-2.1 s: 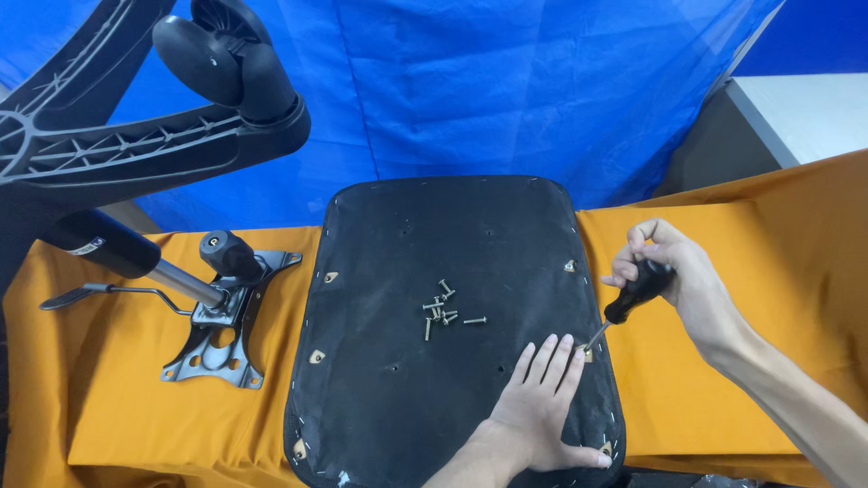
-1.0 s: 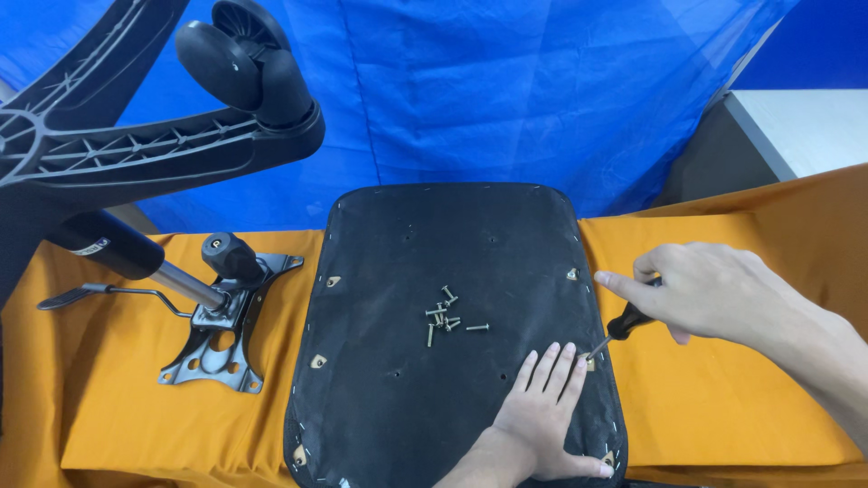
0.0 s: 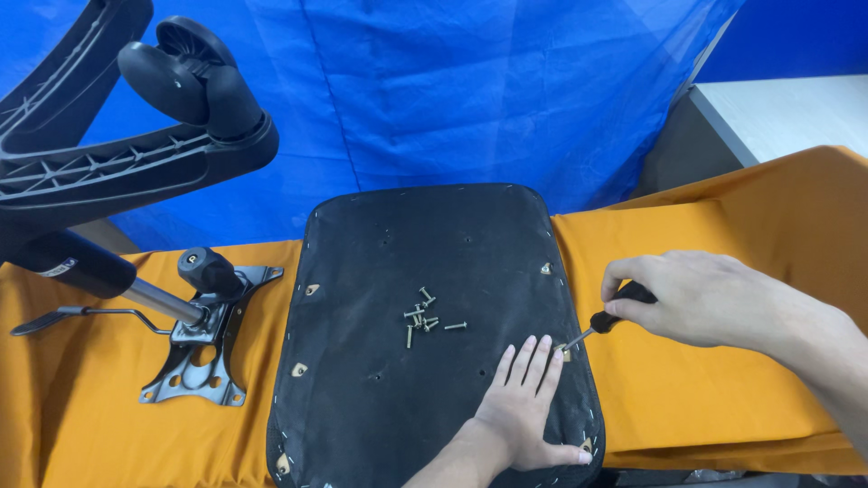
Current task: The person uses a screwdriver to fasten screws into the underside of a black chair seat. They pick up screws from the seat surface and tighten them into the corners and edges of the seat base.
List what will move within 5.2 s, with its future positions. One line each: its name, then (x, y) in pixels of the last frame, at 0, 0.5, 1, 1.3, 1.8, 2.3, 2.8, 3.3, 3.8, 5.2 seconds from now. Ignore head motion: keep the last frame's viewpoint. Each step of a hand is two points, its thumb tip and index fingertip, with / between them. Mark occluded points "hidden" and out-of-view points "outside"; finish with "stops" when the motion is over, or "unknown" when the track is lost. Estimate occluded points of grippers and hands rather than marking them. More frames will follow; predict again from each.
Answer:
black-handled screwdriver: (610, 314) (606, 319) (599, 317) (572, 317) (578, 307) (578, 303) (565, 310) (583, 307) (564, 317) (575, 323)
silver screw: (564, 350) (565, 348) (562, 345) (557, 342) (548, 343) (543, 344) stops
right hand: (615, 310)/(618, 303) (586, 282)/(627, 310) (596, 336)/(612, 316) (550, 307)/(594, 323) (567, 240)/(566, 275) (572, 275)/(586, 274) (539, 277)/(581, 307) (562, 298)/(588, 271) (557, 309)/(578, 317) (569, 290)/(607, 319)

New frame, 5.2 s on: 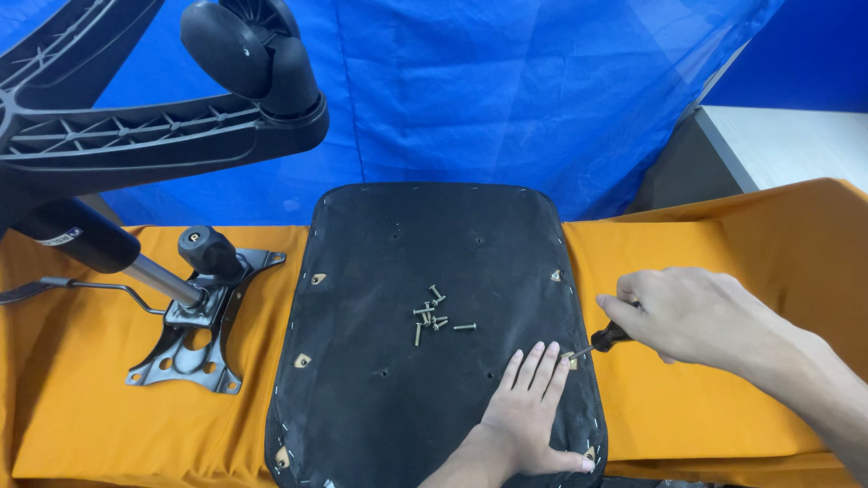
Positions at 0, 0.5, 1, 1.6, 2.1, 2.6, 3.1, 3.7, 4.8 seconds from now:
black-handled screwdriver: (609, 335) (615, 322) (614, 327) (619, 331) (608, 325) (605, 331) (604, 323) (609, 324) (595, 311)
right hand: (606, 302)/(641, 332) (625, 326)/(614, 307) (605, 305)/(628, 313) (607, 318)/(634, 315) (626, 319)/(610, 319) (585, 297)/(626, 326) (622, 322)/(611, 320) (597, 288)/(640, 311) (599, 267)/(587, 265)

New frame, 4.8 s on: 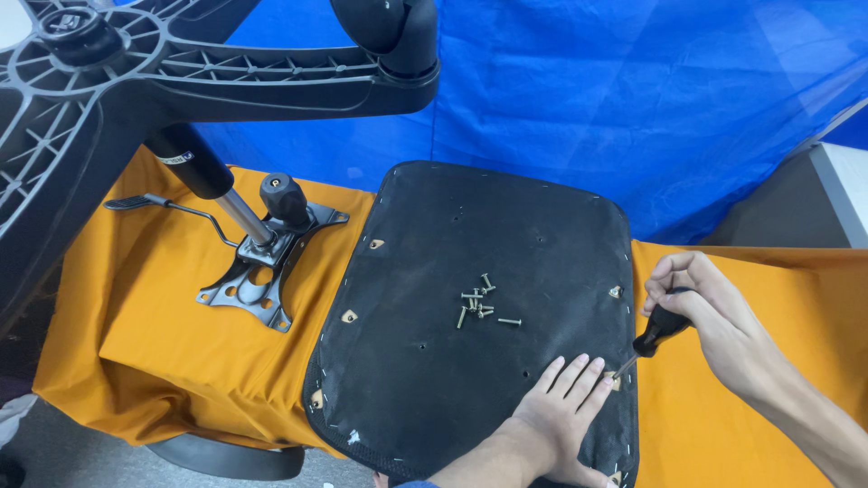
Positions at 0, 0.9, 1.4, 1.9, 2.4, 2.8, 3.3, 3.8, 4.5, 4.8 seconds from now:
black-handled screwdriver: (654, 335) (669, 362) (672, 374) (669, 365) (683, 357) (693, 348) (725, 399) (767, 485) (719, 485) (709, 480)
silver screw: (510, 321) (510, 321) (510, 321) (510, 321) (549, 362) (585, 400) (639, 457) outside outside outside
left hand: (611, 487)/(604, 375) outside/(606, 380) outside/(607, 376) outside/(606, 379) (548, 357)/(552, 326) (525, 341)/(532, 336) (632, 454)/(635, 447) outside outside outside/(622, 487)
right hand: (669, 291)/(655, 286) (677, 374)/(669, 340) (680, 373)/(689, 373) (681, 344)/(692, 362) (699, 330)/(698, 330) (721, 348)/(720, 351) (745, 398)/(743, 399) (784, 485)/(792, 487) (732, 478)/(733, 473) (710, 471)/(725, 474)

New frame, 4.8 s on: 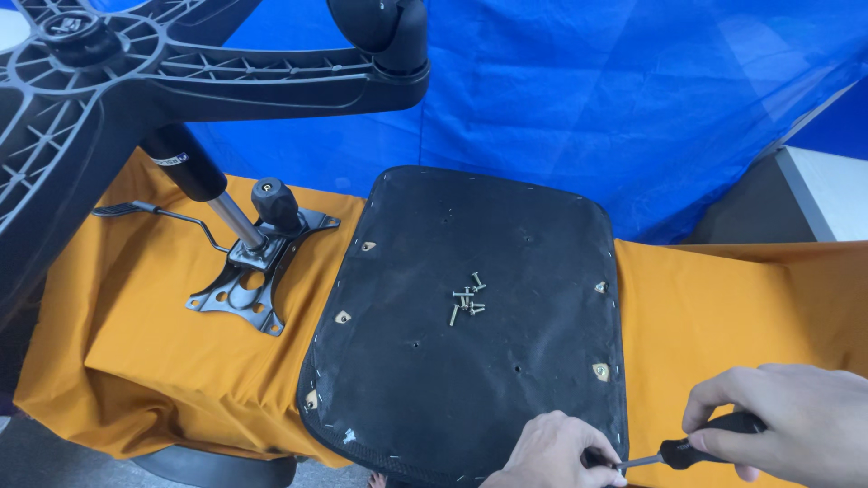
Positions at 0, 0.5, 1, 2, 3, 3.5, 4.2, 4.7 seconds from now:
black-handled screwdriver: (688, 450) (683, 444) (681, 445) (673, 452) (683, 458) (684, 458) (682, 467) (680, 450)
right hand: (688, 441)/(703, 445) (699, 448)/(696, 424) (702, 450)/(697, 425) (671, 431)/(683, 432) (702, 461)/(672, 447) (694, 421)/(718, 439) (695, 459)/(698, 461) (718, 463)/(681, 431)

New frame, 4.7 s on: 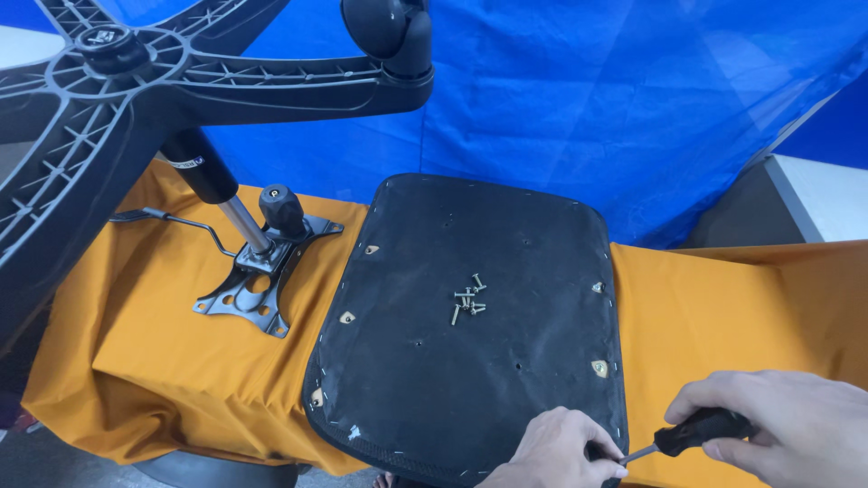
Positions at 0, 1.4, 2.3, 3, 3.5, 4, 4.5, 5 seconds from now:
black-handled screwdriver: (678, 438) (667, 454) (672, 452) (667, 461) (677, 467) (688, 467) (691, 469) (683, 464)
left hand: (617, 472)/(614, 462) (612, 471)/(610, 464) (610, 467)/(615, 460) (616, 473)/(614, 465) (618, 475)/(611, 470) (629, 482)/(622, 471) (635, 482)/(632, 476) (647, 483)/(629, 461)
right hand: (714, 449)/(678, 421) (686, 468)/(658, 449) (682, 457)/(676, 442) (677, 463)/(678, 467) (674, 455)/(688, 455) (716, 485)/(693, 451) (699, 458)/(716, 459) (702, 468)/(699, 460)

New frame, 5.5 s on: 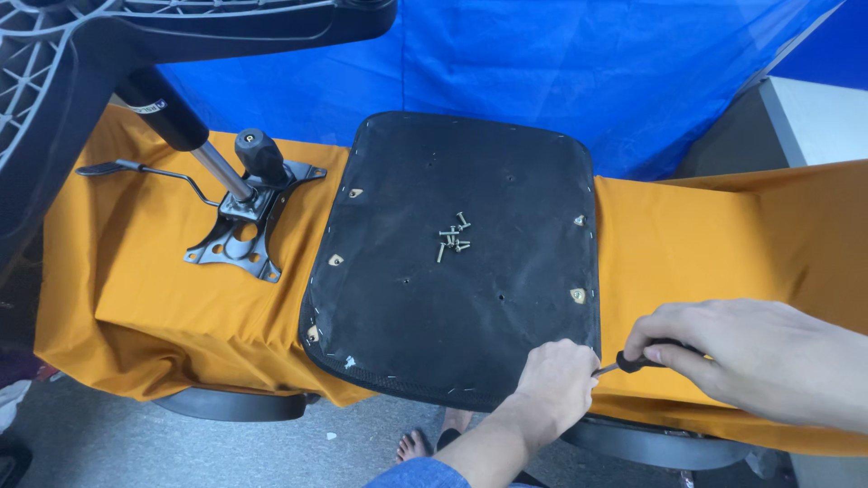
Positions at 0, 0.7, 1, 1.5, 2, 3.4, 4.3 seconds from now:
right hand: (644, 354)/(638, 362) (608, 345)/(632, 356) (641, 364)/(653, 360) (626, 320)/(652, 342) (633, 361)/(629, 344) (670, 350)/(669, 335) (662, 368)/(663, 371)

